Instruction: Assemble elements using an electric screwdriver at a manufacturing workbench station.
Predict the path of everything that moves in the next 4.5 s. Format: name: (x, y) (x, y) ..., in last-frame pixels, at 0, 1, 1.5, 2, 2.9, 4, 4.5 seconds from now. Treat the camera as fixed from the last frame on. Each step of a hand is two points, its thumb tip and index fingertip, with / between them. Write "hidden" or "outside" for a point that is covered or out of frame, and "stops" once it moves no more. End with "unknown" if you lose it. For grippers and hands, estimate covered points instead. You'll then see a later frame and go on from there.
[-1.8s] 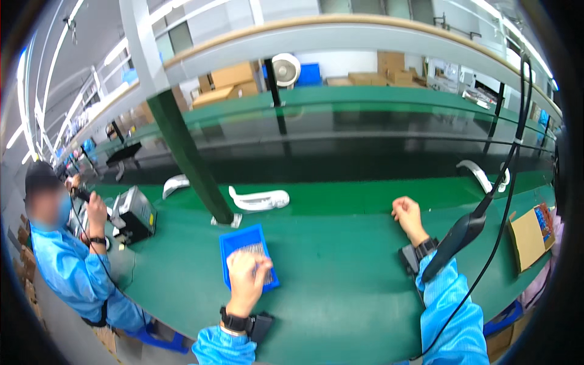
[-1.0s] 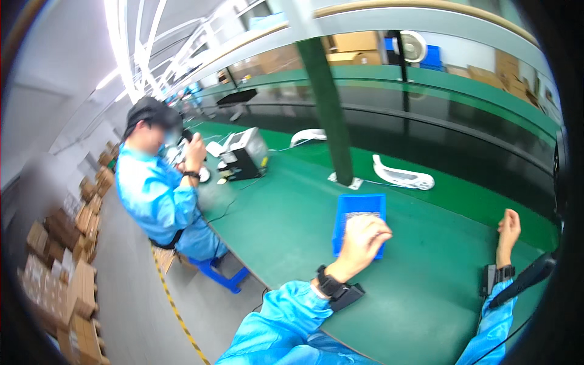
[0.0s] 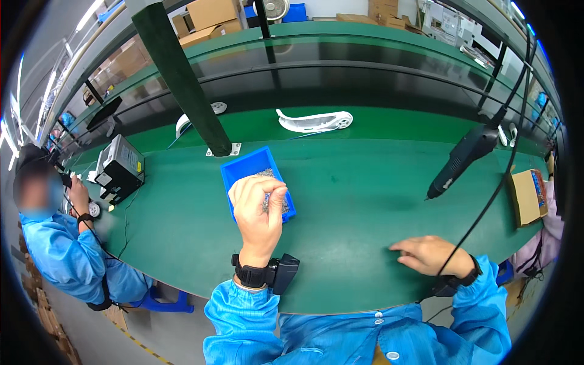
black corded electric screwdriver: (464, 157) (464, 157) (464, 157) (461, 166) (497, 203) (492, 190) (479, 176)
curved white plastic housing with wire: (315, 121) (347, 192) (395, 239) (425, 234) (416, 226) (422, 224) (417, 224)
left hand: (283, 185)/(279, 188) (291, 194)/(282, 198) (363, 236)/(357, 233) (385, 246)/(375, 242) (404, 255)/(400, 249) (397, 244)/(393, 239) (388, 236)/(387, 231)
right hand: (402, 262)/(395, 247) (365, 186)/(360, 182) (457, 232)/(468, 212) (453, 194)/(442, 150) (515, 228)/(470, 181) (508, 209)/(465, 168) (496, 182)/(458, 159)

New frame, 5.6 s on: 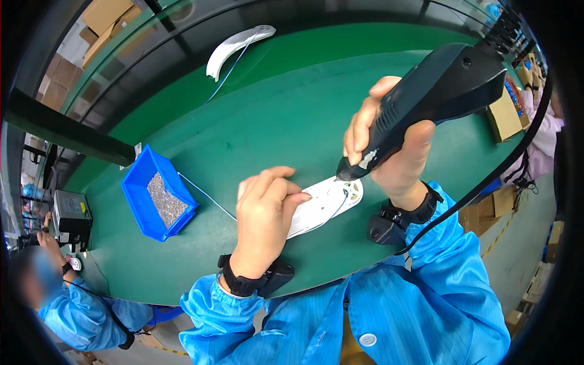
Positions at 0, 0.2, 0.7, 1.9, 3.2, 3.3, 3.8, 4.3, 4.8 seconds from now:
black corded electric screwdriver: (424, 102) (426, 104) (427, 105) (421, 140) (434, 154) (434, 153) (448, 165) (440, 138) (442, 168)
curved white plastic housing with wire: (308, 207) (307, 205) (306, 204) (309, 217) (308, 210) (308, 210) (302, 206) (299, 212) (325, 198)
left hand: (304, 194)/(294, 193) (303, 197)/(295, 195) (306, 196)/(300, 195) (319, 216)/(304, 181) (149, 195)/(146, 202) (146, 195)/(145, 202) (286, 214)/(286, 207) (304, 217)/(301, 214) (333, 214)/(328, 208)
right hand: (441, 135)/(367, 87) (436, 131)/(364, 88) (415, 142)/(357, 101) (463, 207)/(373, 128) (437, 217)/(366, 123) (437, 217)/(369, 120) (436, 234)/(374, 142) (456, 204)/(379, 125) (487, 239)/(419, 146)

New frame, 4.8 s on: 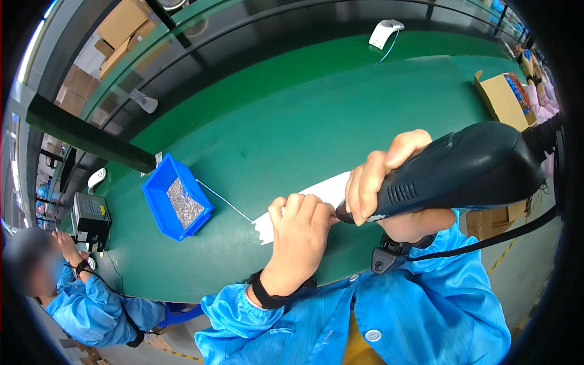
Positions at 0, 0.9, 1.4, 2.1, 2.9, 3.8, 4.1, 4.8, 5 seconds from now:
black corded electric screwdriver: (447, 173) (446, 161) (438, 161) (414, 114) stops
curved white plastic housing with wire: (312, 199) (313, 197) (305, 198) (275, 162) (431, 34) stops
curved white plastic housing with wire: (144, 101) (144, 101) (144, 101) (144, 101) (144, 101) (171, 34) (190, 13) (230, 187) (270, 211)
left hand: (331, 218)/(326, 212) (325, 228)/(314, 187) (322, 223)/(310, 184) (202, 197)/(191, 198) (200, 200)/(197, 201) (189, 192)/(185, 191) (188, 192)/(185, 191) (190, 193)/(187, 195) (218, 189)/(216, 188)
right hand: (461, 236)/(389, 150) (436, 192)/(386, 135) (428, 190)/(385, 137) (331, 151)/(301, 130) (255, 70)/(256, 40) (266, 60)/(263, 59) (256, 59)/(262, 40) (320, 166)/(290, 161) (340, 206)/(311, 196)

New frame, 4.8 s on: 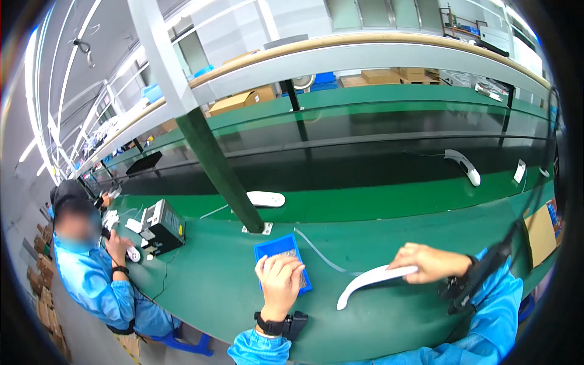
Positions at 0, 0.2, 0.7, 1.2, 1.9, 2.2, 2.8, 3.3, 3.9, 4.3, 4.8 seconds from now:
black corded electric screwdriver: (481, 274) (481, 274) (484, 269) (482, 248) (497, 257) (496, 259) (482, 255) (479, 255) (479, 256) (484, 266) (482, 275)
curved white plastic housing with wire: (374, 276) (378, 301) (382, 326) (376, 343) (416, 314) (415, 312) (409, 306) (408, 306) (410, 306) (408, 305) (402, 310)
left hand: (300, 268)/(298, 268) (329, 274)/(328, 273) (380, 295)/(376, 294) (397, 305)/(396, 303) (412, 315)/(411, 312) (412, 313)/(412, 310) (395, 304)/(393, 301) (395, 306)/(389, 304) (400, 307)/(393, 306) (407, 321)/(402, 317) (403, 326)/(403, 313)
right hand: (408, 278)/(390, 270) (407, 310)/(392, 298) (498, 261)/(458, 271) (474, 260)/(480, 239) (501, 275)/(466, 238) (492, 285)/(462, 239) (478, 273)/(459, 241) (470, 277)/(452, 248) (466, 281)/(449, 249) (491, 288)/(453, 253) (485, 298)/(451, 260)

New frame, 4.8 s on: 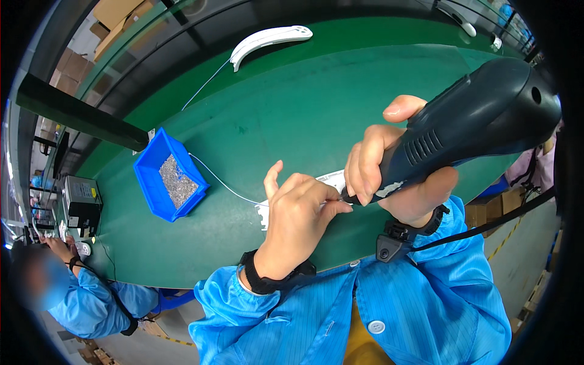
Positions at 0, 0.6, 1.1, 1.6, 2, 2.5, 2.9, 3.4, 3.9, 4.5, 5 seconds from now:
black corded electric screwdriver: (456, 126) (442, 120) (442, 137) (450, 161) (443, 162) (449, 156) (443, 154) (464, 156) (468, 165) (470, 174) (375, 50)
curved white plastic housing with wire: (315, 195) (296, 199) (296, 199) (303, 193) (308, 193) (310, 190) (315, 193) (326, 183) (329, 181) (324, 180) (251, 148)
left hand: (341, 211)/(333, 193) (182, 190)/(177, 190) (163, 179)/(160, 181) (311, 201)/(310, 196) (317, 200)/(315, 194) (335, 201)/(333, 199) (338, 210)/(335, 198) (328, 215)/(326, 167) (329, 216)/(328, 168) (329, 216)/(326, 168) (294, 174)/(282, 131)
right hand: (472, 179)/(374, 97) (413, 175)/(353, 111) (398, 194)/(342, 120) (397, 212)/(354, 133) (403, 206)/(358, 134) (453, 199)/(392, 120) (448, 201)/(385, 121) (460, 192)/(405, 118) (456, 190)/(406, 126) (444, 205)/(403, 137) (351, 168)/(322, 103)

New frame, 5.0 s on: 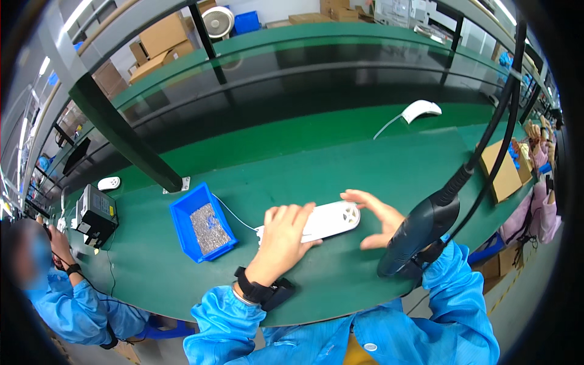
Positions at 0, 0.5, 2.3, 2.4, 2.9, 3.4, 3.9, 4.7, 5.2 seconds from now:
curved white plastic housing with wire: (313, 223) (307, 102) (356, 117) (356, 117) (356, 117) (356, 117) (356, 117) (356, 117) hidden
left hand: (318, 242)/(314, 207) (319, 231)/(306, 196) (314, 236)/(309, 213) stops
right hand: (370, 241)/(351, 189) (336, 131)/(344, 103) (377, 122)/(373, 122) stops

